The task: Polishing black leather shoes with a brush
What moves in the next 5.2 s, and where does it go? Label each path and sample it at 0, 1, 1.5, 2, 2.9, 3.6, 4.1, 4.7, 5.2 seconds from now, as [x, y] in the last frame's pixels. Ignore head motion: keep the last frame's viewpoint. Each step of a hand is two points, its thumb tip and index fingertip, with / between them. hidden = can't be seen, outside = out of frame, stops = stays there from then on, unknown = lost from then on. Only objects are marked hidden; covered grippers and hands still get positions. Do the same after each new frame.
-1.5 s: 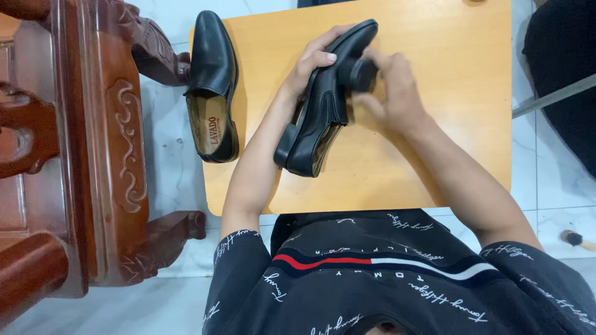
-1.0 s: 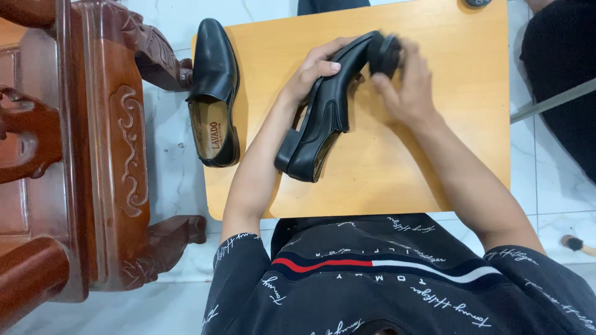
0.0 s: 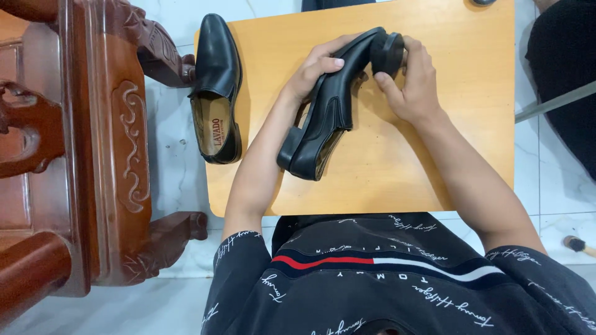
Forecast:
black leather loafer: [330, 102] [330, 102] [329, 99] [331, 93] stops
round black shoe brush: [387, 54] [373, 71] [366, 76] [378, 62] [365, 79] [365, 83] [374, 68] [368, 82] [365, 83]
left hand: [337, 68]/[366, 38] [337, 68]/[364, 40] [336, 62]/[363, 36] [333, 49]/[355, 30] [340, 66]/[354, 30] [340, 53]/[355, 30] [342, 54]/[356, 30] stops
right hand: [379, 73]/[398, 38] [364, 90]/[382, 50] [359, 93]/[372, 58] [368, 79]/[385, 43] [360, 100]/[370, 62] [356, 102]/[366, 63] [366, 82]/[382, 47] [360, 100]/[370, 62] [357, 103]/[367, 64]

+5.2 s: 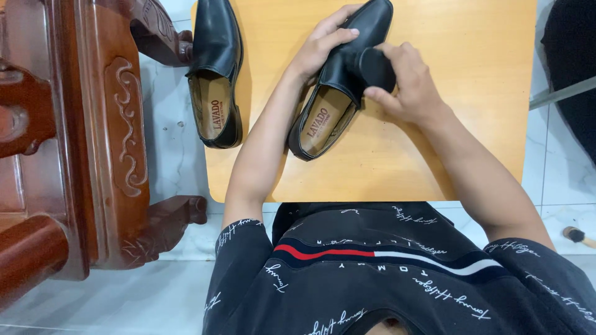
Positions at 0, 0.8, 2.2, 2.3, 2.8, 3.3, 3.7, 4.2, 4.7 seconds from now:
round black shoe brush: [372, 69] [379, 61] [387, 45] [386, 47] [372, 63] [394, 38] [384, 55] [385, 54] [380, 62]
right hand: [364, 90]/[374, 49] [369, 78]/[387, 36] [378, 62]/[396, 27] [374, 65]/[396, 26] [362, 82]/[379, 38] [383, 55]/[405, 18] [373, 70]/[392, 33] [373, 72]/[391, 34] [369, 81]/[385, 37]

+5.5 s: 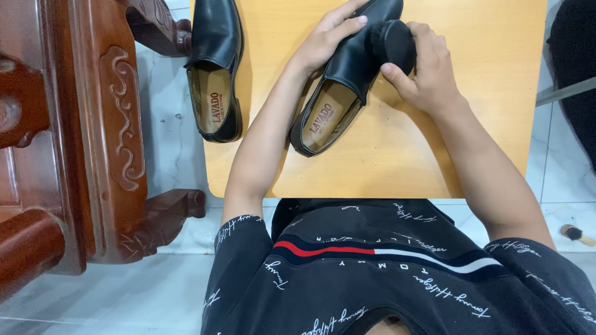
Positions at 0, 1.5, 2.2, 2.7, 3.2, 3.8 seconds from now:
right hand: [380, 65]/[401, 27] [381, 66]/[402, 24] [389, 54]/[409, 26] [384, 62]/[403, 31] [379, 74]/[396, 36] [381, 67]/[399, 35]

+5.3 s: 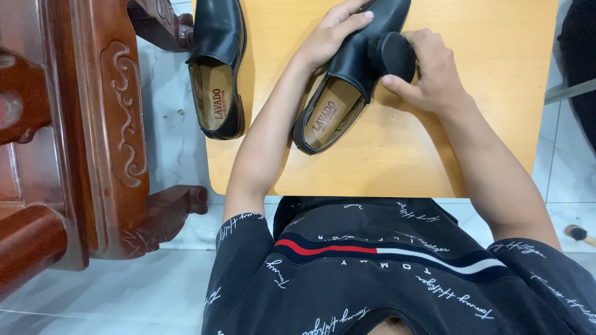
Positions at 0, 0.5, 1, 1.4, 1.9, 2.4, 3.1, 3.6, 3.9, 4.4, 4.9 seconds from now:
black leather loafer: [352, 69] [351, 70] [351, 70] [351, 69] [351, 69] [351, 69] [351, 69] [349, 69] [349, 70] [356, 69] [361, 48]
round black shoe brush: [393, 57] [396, 50] [393, 58] [393, 58] [386, 67] [394, 51] [398, 49] [380, 71] [393, 53] [408, 41] [406, 52]
left hand: [365, 19]/outside [364, 19]/[373, 1] [364, 19]/outside [364, 18]/outside [364, 19]/outside [364, 18]/outside [365, 19]/outside [362, 18]/outside [363, 18]/outside [367, 86]/[387, 13] [338, 30]/outside
right hand: [383, 78]/[397, 38] [385, 68]/[402, 32] [382, 77]/[395, 41] [383, 78]/[395, 39] [376, 86]/[390, 49] [382, 68]/[402, 33] [387, 68]/[407, 30] [369, 90]/[384, 52] [381, 72]/[401, 35] [396, 56]/[412, 29] [395, 69]/[403, 36]

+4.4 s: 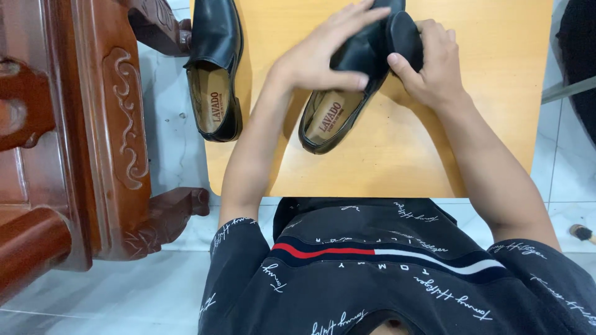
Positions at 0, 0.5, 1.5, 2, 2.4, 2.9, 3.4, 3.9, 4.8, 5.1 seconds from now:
black leather loafer: [352, 70] [358, 49] stops
round black shoe brush: [403, 40] [401, 51] [378, 89] [378, 90] [387, 72] [386, 75] [387, 70] [381, 81] [373, 101] [351, 121]
left hand: [363, 86]/[381, 14] [335, 32]/outside [330, 33]/[345, 1] [330, 33]/[344, 2] [332, 32]/[346, 1] [331, 32]/[345, 5] [331, 33]/[346, 2] [331, 32]/[343, 7] stops
right hand: [392, 55]/[408, 28] [390, 69]/[398, 35] [363, 106]/[381, 71] [362, 108]/[379, 73] [369, 90]/[386, 52] [369, 92]/[389, 56] [371, 86]/[388, 51] [367, 102]/[380, 63] [357, 119]/[371, 84] [345, 136]/[358, 99]

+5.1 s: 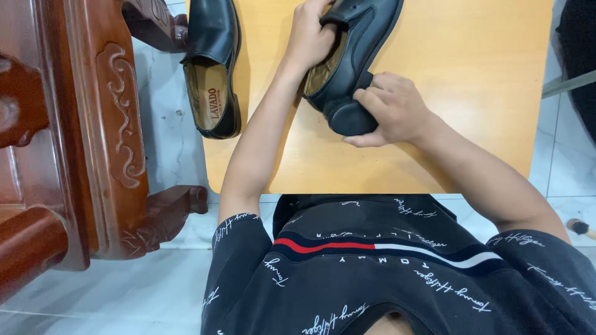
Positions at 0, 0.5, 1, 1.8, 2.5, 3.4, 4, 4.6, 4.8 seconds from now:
round black shoe brush: [350, 116] [370, 89] [373, 87] [377, 80] [392, 56] [391, 60] [359, 108] [386, 65] [366, 97]
right hand: [344, 131]/[357, 95] [356, 108]/[379, 78] [362, 106]/[375, 72] [364, 100]/[380, 68] [379, 73]/[397, 46] [376, 76]/[396, 53] [350, 124]/[366, 91] [377, 82]/[393, 53] [357, 114]/[377, 86]

